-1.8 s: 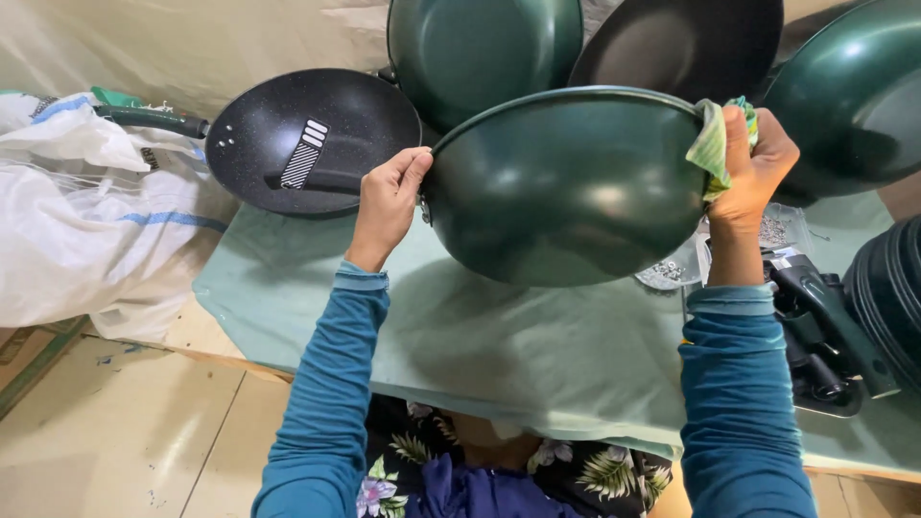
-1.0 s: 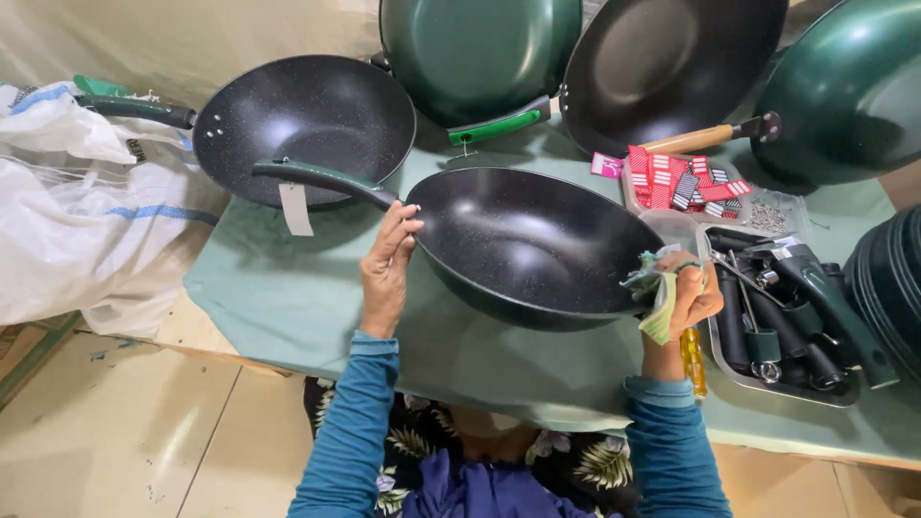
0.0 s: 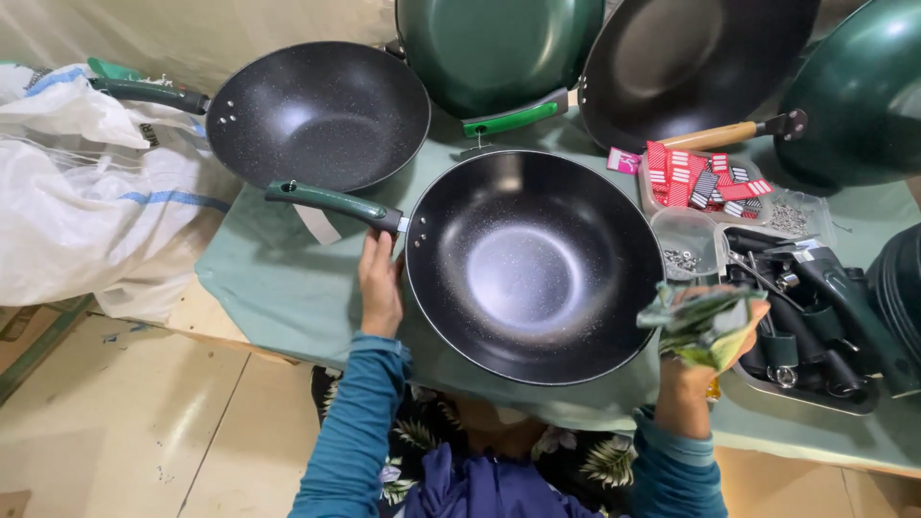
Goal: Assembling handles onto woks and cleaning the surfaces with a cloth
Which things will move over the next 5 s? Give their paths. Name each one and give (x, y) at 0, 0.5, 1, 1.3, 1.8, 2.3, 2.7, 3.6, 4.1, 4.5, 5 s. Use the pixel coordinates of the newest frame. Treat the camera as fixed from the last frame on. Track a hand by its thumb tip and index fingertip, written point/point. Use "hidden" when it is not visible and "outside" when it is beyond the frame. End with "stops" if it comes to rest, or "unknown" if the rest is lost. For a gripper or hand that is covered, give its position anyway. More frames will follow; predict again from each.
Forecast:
green wok with black interior and dark green handle: (534, 268) (534, 268) (540, 259) (552, 260) (548, 265) (542, 275) (545, 273) stops
green patterned cloth: (702, 322) (581, 204) (319, 250) (348, 254) (321, 250) (484, 197) (508, 316) (581, 258) (449, 293) (503, 211) (537, 183)
left hand: (387, 233)/(378, 212) (370, 255)/(368, 226) (404, 264)/(387, 239) (384, 255)/(375, 238) (360, 256)/(369, 247) (398, 263)/(397, 238) (399, 266)/(399, 238) (402, 268)/(401, 241) stops
right hand: (724, 292)/(690, 311) (584, 186)/(570, 188) (320, 238)/(315, 184) (362, 251)/(329, 226) (339, 248)/(303, 228) (499, 204)/(501, 164) (513, 330)/(486, 289) (588, 279)/(582, 239) (442, 311)/(426, 265) (499, 212)/(488, 169) (549, 213)/(529, 192)

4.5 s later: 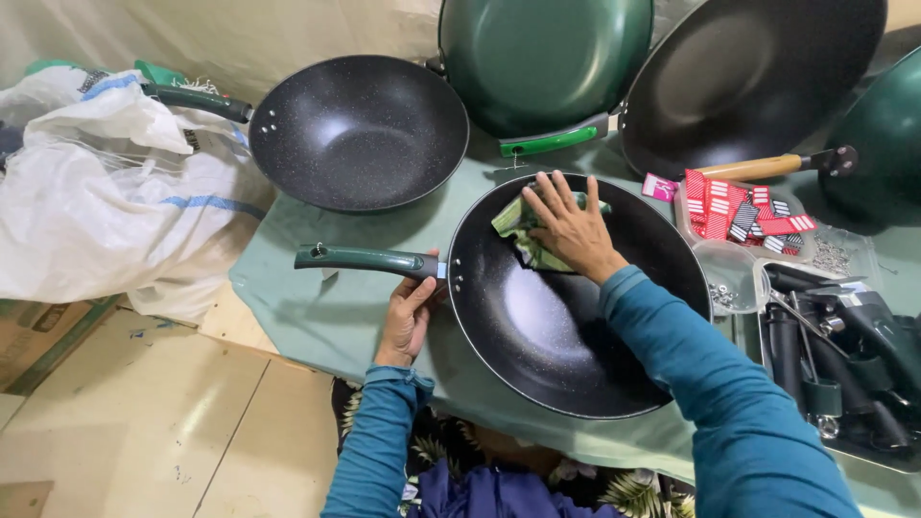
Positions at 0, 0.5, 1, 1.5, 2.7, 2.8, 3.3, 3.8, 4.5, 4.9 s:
green wok with black interior and dark green handle: (578, 295) (580, 289) (575, 281) (580, 274) (579, 273) (578, 272) (580, 279) (580, 279) (579, 285) (548, 290)
green patterned cloth: (535, 230) (569, 203) (557, 188) (523, 309) (543, 260) (532, 290) (647, 372) (709, 392) (474, 275) (474, 275)
left hand: (435, 281)/(434, 257) (439, 283)/(436, 260) (439, 280)/(435, 256) (441, 283)/(438, 255) (538, 323)/(531, 300) (536, 318)/(532, 295) (617, 346)/(617, 325) (678, 459)/(692, 437) (534, 363)/(507, 338) (497, 406)/(476, 362)
right hand: (531, 230)/(523, 188) (580, 232)/(561, 211) (583, 218)/(550, 200) (553, 351)/(526, 327) (563, 332)/(533, 294) (548, 371)/(527, 337) (692, 402)/(653, 391) (707, 446)/(685, 404) (674, 354)/(673, 347) (657, 373)/(650, 352)

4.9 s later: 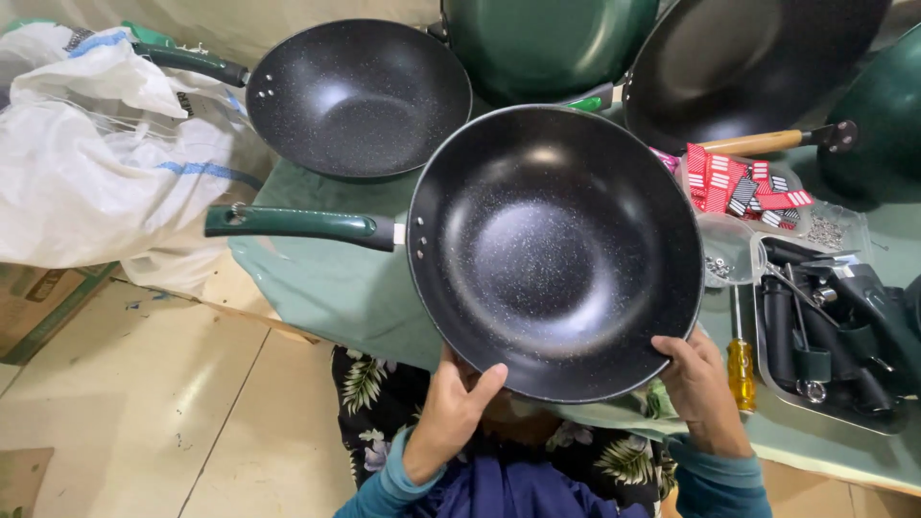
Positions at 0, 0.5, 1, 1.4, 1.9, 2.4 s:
green wok with black interior and dark green handle: (554, 253) (411, 110) (361, 75) (358, 86) (356, 94) (351, 86)
green patterned cloth: (658, 400) (658, 400) (658, 400) (658, 400) (658, 400) (475, 219)
left hand: (502, 365)/(480, 325) (359, 212)/(316, 188) (304, 141)/(264, 132) (303, 150)/(269, 146) (307, 154)/(268, 155) (328, 156)/(280, 168)
right hand: (656, 339)/(649, 320) (526, 183)/(525, 174) (446, 128)/(444, 119) (436, 131)/(436, 121) (418, 125)/(463, 111) (446, 238)/(460, 183)

